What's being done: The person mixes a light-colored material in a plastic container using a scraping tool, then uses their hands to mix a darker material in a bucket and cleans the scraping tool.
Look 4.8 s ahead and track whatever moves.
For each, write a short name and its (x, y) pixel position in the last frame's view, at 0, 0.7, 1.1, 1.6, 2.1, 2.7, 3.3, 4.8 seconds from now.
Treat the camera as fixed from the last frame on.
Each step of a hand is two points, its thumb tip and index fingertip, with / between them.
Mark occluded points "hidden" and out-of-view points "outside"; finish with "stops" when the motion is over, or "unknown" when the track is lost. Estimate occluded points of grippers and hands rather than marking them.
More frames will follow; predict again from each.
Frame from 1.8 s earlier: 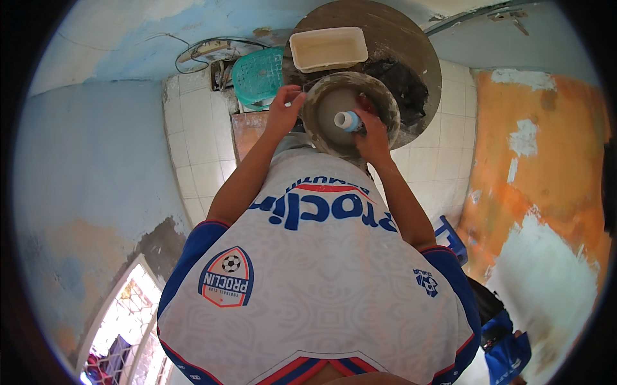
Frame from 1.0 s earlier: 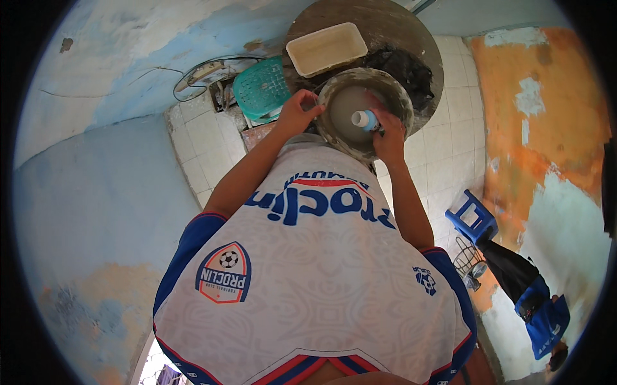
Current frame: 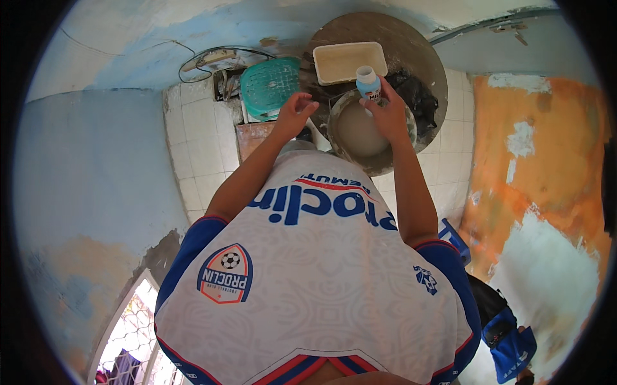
small plastic milk bottle with blue label: (369, 89) (366, 78) (366, 78) (367, 79) (377, 79) (383, 79) (365, 135) (371, 136)
right hand: (365, 103)/(375, 77) (363, 92)/(371, 67) (364, 93)/(371, 68) (366, 93)/(371, 68) (372, 92)/(381, 69) (377, 89)/(386, 68) (367, 146)/(370, 128) (396, 133)/(397, 122)

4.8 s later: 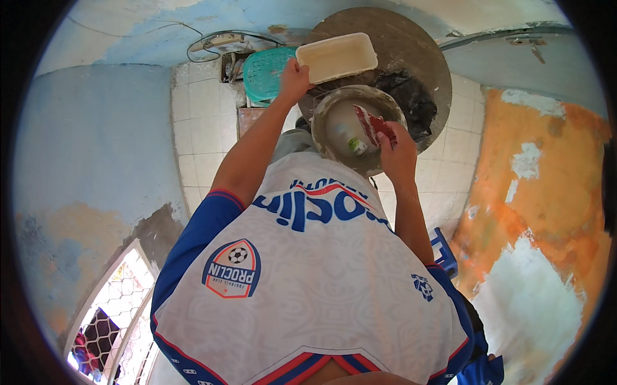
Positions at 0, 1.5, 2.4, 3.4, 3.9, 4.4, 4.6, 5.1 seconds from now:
white rectangular plastic tub: (336, 58) (358, 109) (256, 164) (174, 197) (161, 176) (137, 139) (128, 137) (106, 143)
flat red scraper: (375, 127) (358, 123) (253, 185) (186, 214) (167, 188) (142, 157) (129, 155) (106, 152)
left hand: (307, 68)/(303, 69) (311, 123)/(305, 124) (231, 189)/(229, 190) (152, 226)/(148, 219) (134, 190)/(137, 172) (117, 160)/(126, 141) (111, 148)/(118, 134) (102, 146)/(102, 136)
right hand: (382, 136)/(385, 124) (391, 138)/(403, 125) (307, 160)/(301, 145) (208, 159)/(196, 160) (179, 142)/(171, 137) (155, 107)/(151, 110) (140, 108)/(140, 104) (63, 140)/(62, 128)

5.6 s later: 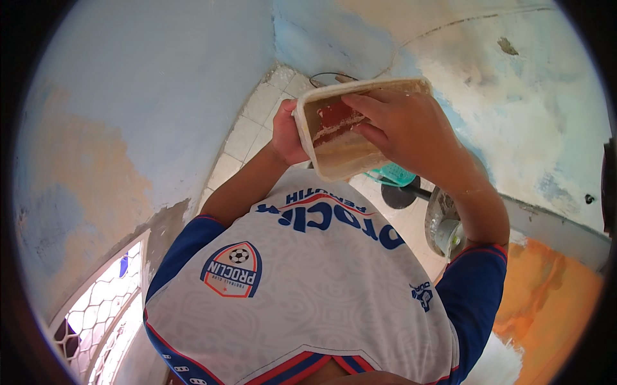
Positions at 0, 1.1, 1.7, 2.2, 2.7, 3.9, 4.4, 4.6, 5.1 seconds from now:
white rectangular plastic tub: (359, 127) (332, 131) (328, 135) (325, 136) (315, 130) (301, 59) (320, 19) (325, 12) (325, 5)
flat red scraper: (341, 117) (330, 118) (312, 126) (306, 122) (287, 124) (289, 56) (310, 11) outside outside
left hand: (294, 97)/(340, 93) (257, 106)/(310, 99) (254, 108)/(300, 103) (253, 111)/(300, 108) (240, 108)/(287, 99) (229, 59)/(274, 36) (247, 25)/(289, 3) (262, 10)/outside outside
right hand: (364, 128)/(350, 99) (358, 125)/(352, 118) (346, 130)/(333, 122) (339, 132)/(327, 124) (317, 126)/(306, 119) (318, 44)/(312, 44) (334, 0)/(326, 4) outside outside

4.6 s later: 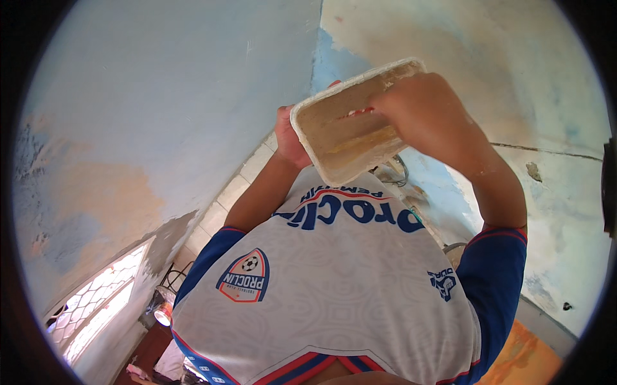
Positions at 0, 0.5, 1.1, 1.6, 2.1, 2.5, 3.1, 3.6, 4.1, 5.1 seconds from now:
white rectangular plastic tub: (359, 120) (363, 102) (354, 76) (353, 93) (391, 119) (385, 114) (362, 107) (348, 95) (340, 96) (347, 105)
flat red scraper: (361, 113) (366, 82) (342, 60) (347, 81) (385, 111) (366, 107) (339, 96) (321, 96) (313, 88) (314, 101)
left hand: (293, 102)/(343, 86) (305, 81)/(350, 75) (290, 55)/(335, 53) (303, 57)/(344, 69) (347, 75)/(385, 90) (336, 71)/(379, 83) (312, 64)/(352, 75) (293, 60)/(337, 64) (293, 58)/(336, 68) (305, 62)/(346, 75)
right hand: (386, 113)/(378, 111) (396, 83)/(392, 84) (365, 63)/(367, 63) (361, 82)/(365, 86) (405, 119)/(400, 115) (388, 115)/(383, 109) (359, 101)/(358, 98) (346, 102)/(342, 95) (339, 93)/(337, 90) (338, 96)/(333, 93)

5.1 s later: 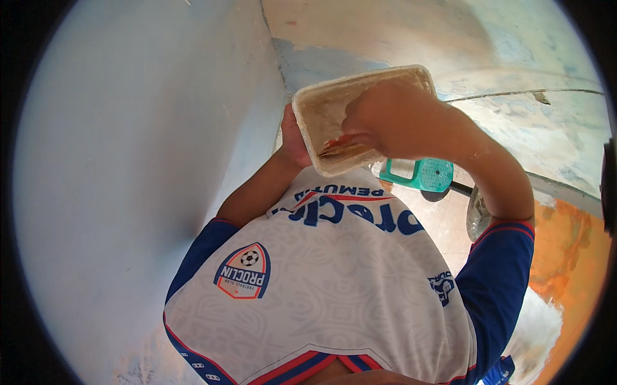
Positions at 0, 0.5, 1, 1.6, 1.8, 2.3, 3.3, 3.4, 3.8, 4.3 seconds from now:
white rectangular plastic tub: (362, 118) (357, 116) (358, 118) (351, 123) (347, 114) (349, 111) (350, 110) (348, 109) (348, 109) (350, 114)
flat red scraper: (342, 143) (330, 125) (334, 115) (346, 115) (346, 103) (350, 98) (355, 112) (353, 110) (343, 103) (338, 115)
left hand: (296, 93)/(345, 88) (287, 96)/(338, 89) (297, 95)/(344, 92) (289, 100)/(336, 89) (283, 94)/(332, 82) (281, 90)/(331, 76) (284, 108)/(331, 83) (281, 108)/(329, 83) (279, 111)/(327, 85) (283, 113)/(326, 90)
right hand: (363, 128)/(355, 124) (360, 126)/(353, 119) (364, 123)/(355, 116) (378, 112)/(367, 106) (387, 105)/(373, 98) (393, 103)/(374, 97) (389, 108)/(374, 106) (388, 106)/(373, 105) (378, 100)/(370, 98) (365, 108)/(359, 105)

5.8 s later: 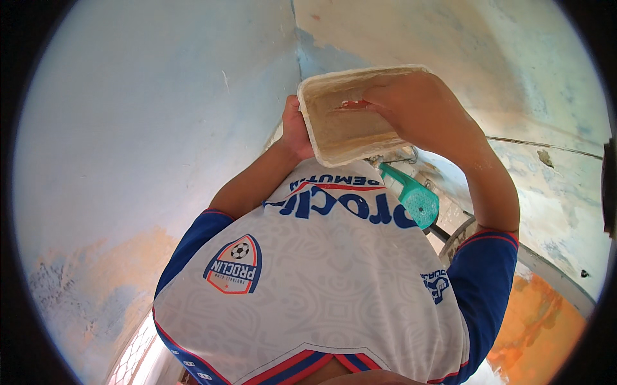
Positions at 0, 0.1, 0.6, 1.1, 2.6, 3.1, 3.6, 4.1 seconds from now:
white rectangular plastic tub: (362, 114) (364, 113) (367, 117) (367, 125) (369, 121) (366, 113) (371, 100) (376, 105)
flat red scraper: (355, 106) (357, 98) (354, 115) (353, 126) (365, 127) (369, 115) (403, 97) (398, 102)
left hand: (304, 95)/(349, 88) (304, 94)/(348, 87) (301, 96)/(348, 89) (304, 98)/(349, 93) (301, 89)/(346, 84) (302, 86)/(348, 82) (309, 79)/(355, 73) (317, 79)/(363, 77)
right hand: (382, 107)/(367, 99) (384, 103)/(365, 93) (376, 116)/(367, 114) (363, 123)/(359, 120) (386, 125)/(380, 120) (386, 118)/(379, 115) (422, 99)/(415, 89) (416, 105)/(410, 96)

